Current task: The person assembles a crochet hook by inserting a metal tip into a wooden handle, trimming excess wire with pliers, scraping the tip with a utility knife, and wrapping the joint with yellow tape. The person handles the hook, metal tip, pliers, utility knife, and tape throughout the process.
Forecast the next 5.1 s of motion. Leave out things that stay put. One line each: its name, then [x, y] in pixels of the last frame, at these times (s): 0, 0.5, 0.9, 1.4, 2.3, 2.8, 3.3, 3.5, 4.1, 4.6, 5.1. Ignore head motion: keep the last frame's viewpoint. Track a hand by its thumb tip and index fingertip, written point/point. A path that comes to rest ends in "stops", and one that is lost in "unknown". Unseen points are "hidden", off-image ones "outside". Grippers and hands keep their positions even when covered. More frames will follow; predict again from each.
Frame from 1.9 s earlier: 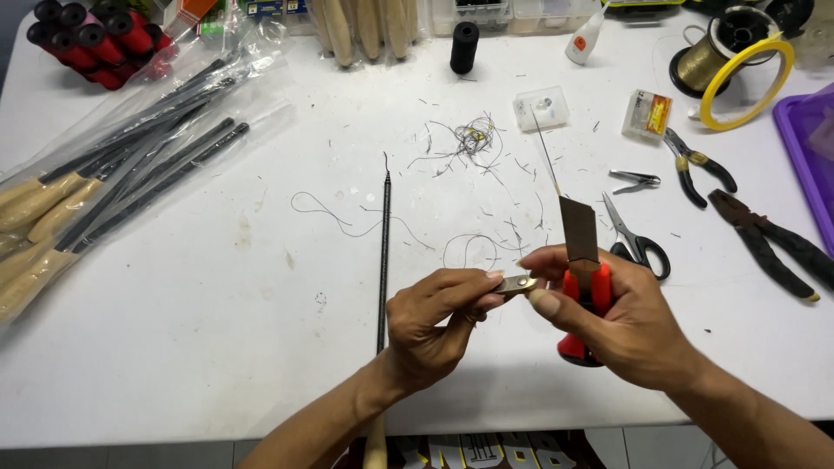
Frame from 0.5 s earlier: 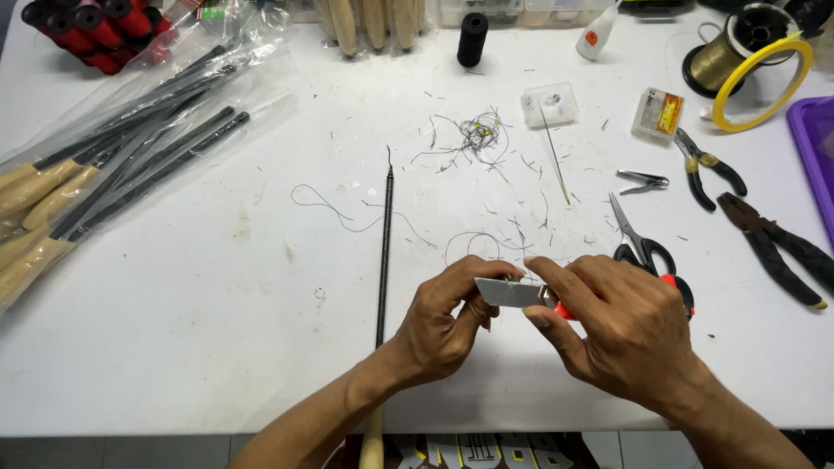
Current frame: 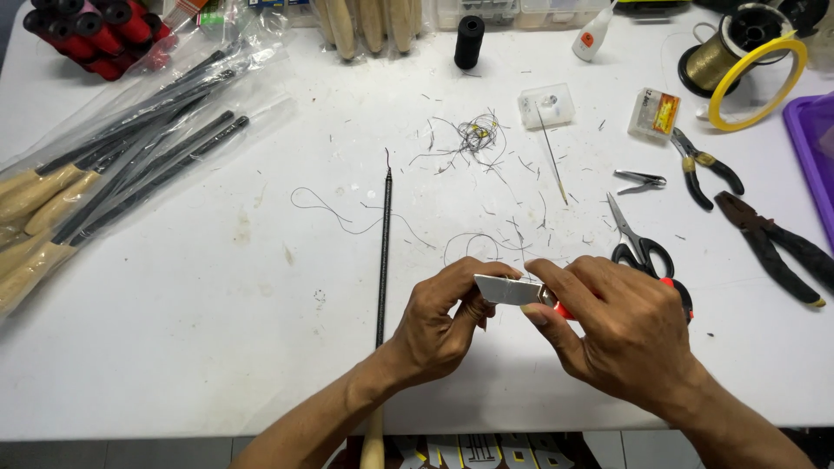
red utility knife: [562, 302] [576, 288] [562, 312] [566, 305] [561, 310] [623, 257] [831, 182] [810, 185] [760, 179] [823, 222] [823, 222]
metal nail clipper: [506, 275] [511, 295] [505, 284] [506, 283] [507, 281] [502, 285] [502, 273] [509, 272] [495, 274] [520, 309] [652, 193]
left hand: [486, 289]/[513, 280] [488, 298]/[517, 282] [487, 290]/[514, 281] [474, 302]/[513, 286] [486, 290]/[515, 281] [491, 293]/[512, 278] [491, 286]/[507, 250] [496, 286]/[499, 239] [492, 278]/[485, 272] [509, 300]/[522, 281] [405, 215]/[383, 232]
right hand: [527, 306]/[533, 268] [542, 285]/[545, 257] [527, 313]/[533, 277] [529, 303]/[540, 274] [525, 310]/[535, 277] [597, 260]/[595, 223] [802, 167]/[812, 172] [781, 178]/[803, 164] [757, 174]/[778, 156] [532, 316]/[494, 295] [644, 200]/[650, 186]

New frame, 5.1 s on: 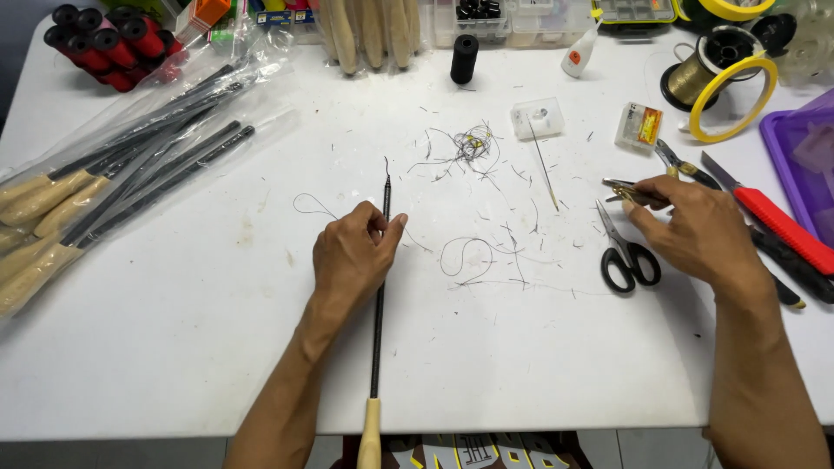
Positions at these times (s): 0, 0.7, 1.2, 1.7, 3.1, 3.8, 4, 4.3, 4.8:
black rod with wooden handle: [380, 293] [378, 295] [385, 298] [463, 330] [499, 346] [499, 346] [499, 348] [501, 349] [482, 335]
left hand: [402, 221]/[381, 236] [384, 225]/[373, 235] [405, 209]/[396, 224] [496, 302]/[497, 284] [526, 340]/[528, 322] [526, 339]/[528, 321] [524, 338]/[528, 319] [527, 340]/[533, 324] [513, 323]/[515, 307]
right hand: [629, 207]/[635, 194] [622, 211]/[636, 207] [642, 176]/[652, 177] [577, 253]/[556, 229] [582, 268]/[558, 271] [585, 266]/[554, 268] [573, 283]/[547, 273] [564, 285]/[558, 283] [665, 175]/[626, 162]

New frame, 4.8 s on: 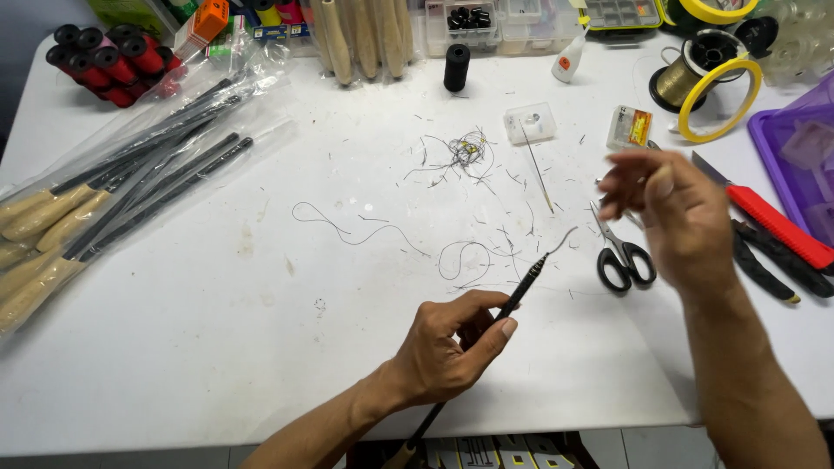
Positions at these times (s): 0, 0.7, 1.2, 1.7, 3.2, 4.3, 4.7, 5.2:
black rod with wooden handle: [478, 336] [454, 319] [442, 317] [436, 313] [464, 317] [447, 323] [453, 322] [455, 325]
thin yellow tape roll: [719, 100] [724, 83] [725, 84] [584, 223] [561, 270] [549, 274] [546, 282] [535, 287]
left hand: [509, 324]/[511, 308] [479, 293]/[478, 274] [467, 286]/[471, 273] [460, 279]/[461, 270] [486, 295]/[499, 282] [467, 279]/[479, 331] [478, 281]/[502, 284] [482, 286]/[497, 294]
right hand: [652, 175]/[615, 164] [680, 87]/[690, 111] [760, 89]/[747, 86] [664, 210]/[627, 237] [609, 301]/[595, 279] [596, 304]/[583, 282] [584, 310]/[572, 288] [565, 314]/[555, 295]

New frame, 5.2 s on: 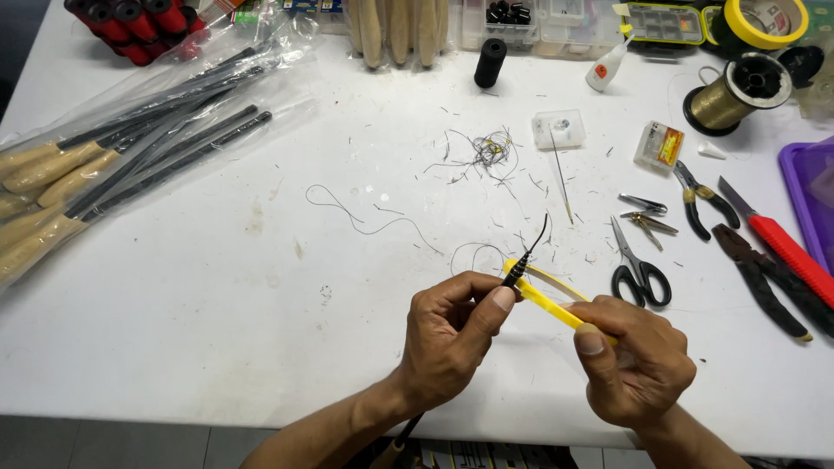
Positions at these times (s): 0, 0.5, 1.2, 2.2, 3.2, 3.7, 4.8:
left hand: [505, 294]/[518, 304] [496, 284]/[514, 331] [497, 286]/[497, 346] [494, 284]/[494, 347] [490, 282]/[493, 341] [496, 289]/[497, 340] [513, 312]/[509, 300]

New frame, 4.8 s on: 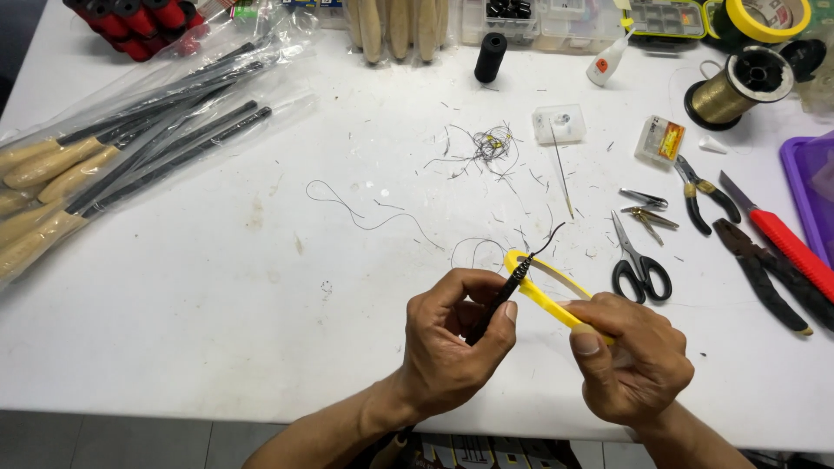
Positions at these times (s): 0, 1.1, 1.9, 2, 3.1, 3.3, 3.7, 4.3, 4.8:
black rod with wooden handle: [478, 328] [478, 341] [479, 342] [480, 343] [477, 344] [476, 343] [473, 336] [483, 346] [484, 339]
thin yellow tape roll: [560, 296] [566, 296] [566, 296] [566, 297] [580, 284] [582, 278] [581, 269] [585, 277] [586, 280]
left hand: [514, 306]/[509, 293] [510, 307]/[512, 284] [511, 306]/[515, 282] [511, 308]/[512, 283] [509, 308]/[512, 278] [509, 309]/[512, 279] [505, 303]/[514, 267] [507, 314]/[520, 280] [520, 314]/[504, 305]
right hand: [582, 334]/[572, 306] [577, 328]/[570, 305] [576, 327]/[568, 305] [575, 326]/[566, 306] [568, 311]/[564, 311] [565, 297]/[565, 300] [561, 283]/[568, 293] [570, 296]/[577, 313] [574, 299]/[581, 316]

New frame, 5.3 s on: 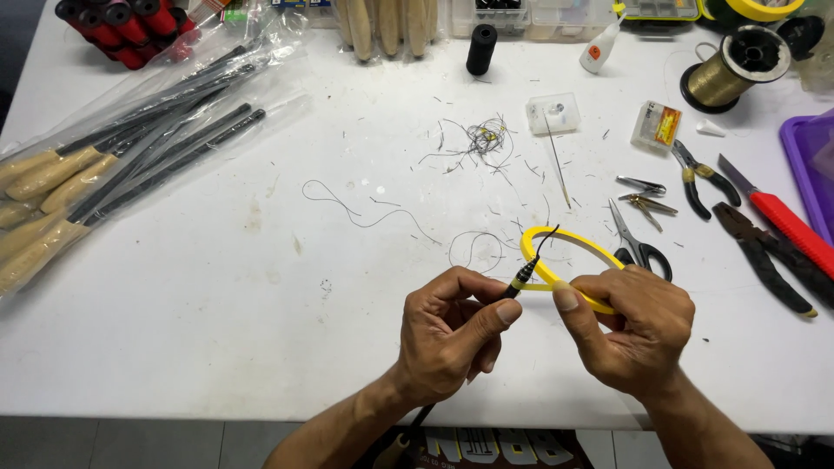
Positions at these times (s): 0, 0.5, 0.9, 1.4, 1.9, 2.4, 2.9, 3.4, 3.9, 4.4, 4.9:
black rod with wooden handle: [481, 334] [481, 337] [486, 342] [489, 346] [469, 344] [451, 331] [445, 333] [447, 337] [453, 344] [455, 345] [426, 333]
thin yellow tape roll: [575, 268] [571, 272] [570, 276] [559, 281] [553, 283] [510, 318] [509, 310] [514, 309] [519, 311] [526, 315] [493, 291]
black-handled scissors: [633, 244] [633, 244] [633, 244] [633, 244] [633, 244] [633, 244] [631, 247] [660, 229] [611, 290] [557, 284] [584, 327]
left hand: [512, 307]/[505, 300] [505, 300]/[527, 306] [525, 321]/[521, 314] [519, 317]/[535, 320] [519, 305]/[515, 302] [501, 286]/[499, 280] [493, 282]/[496, 289] [502, 291]/[506, 290] [510, 297]/[514, 291] [514, 299]/[512, 298] [483, 279]/[486, 276]
right hand: [562, 286]/[570, 305] [558, 289]/[564, 306] [557, 297]/[562, 310] [548, 298]/[554, 315] [556, 308]/[539, 309] [591, 263]/[584, 244] [633, 270]/[638, 235] [683, 262]/[668, 199] [640, 323]/[592, 261] [624, 273]/[620, 295] [598, 361]/[588, 322]

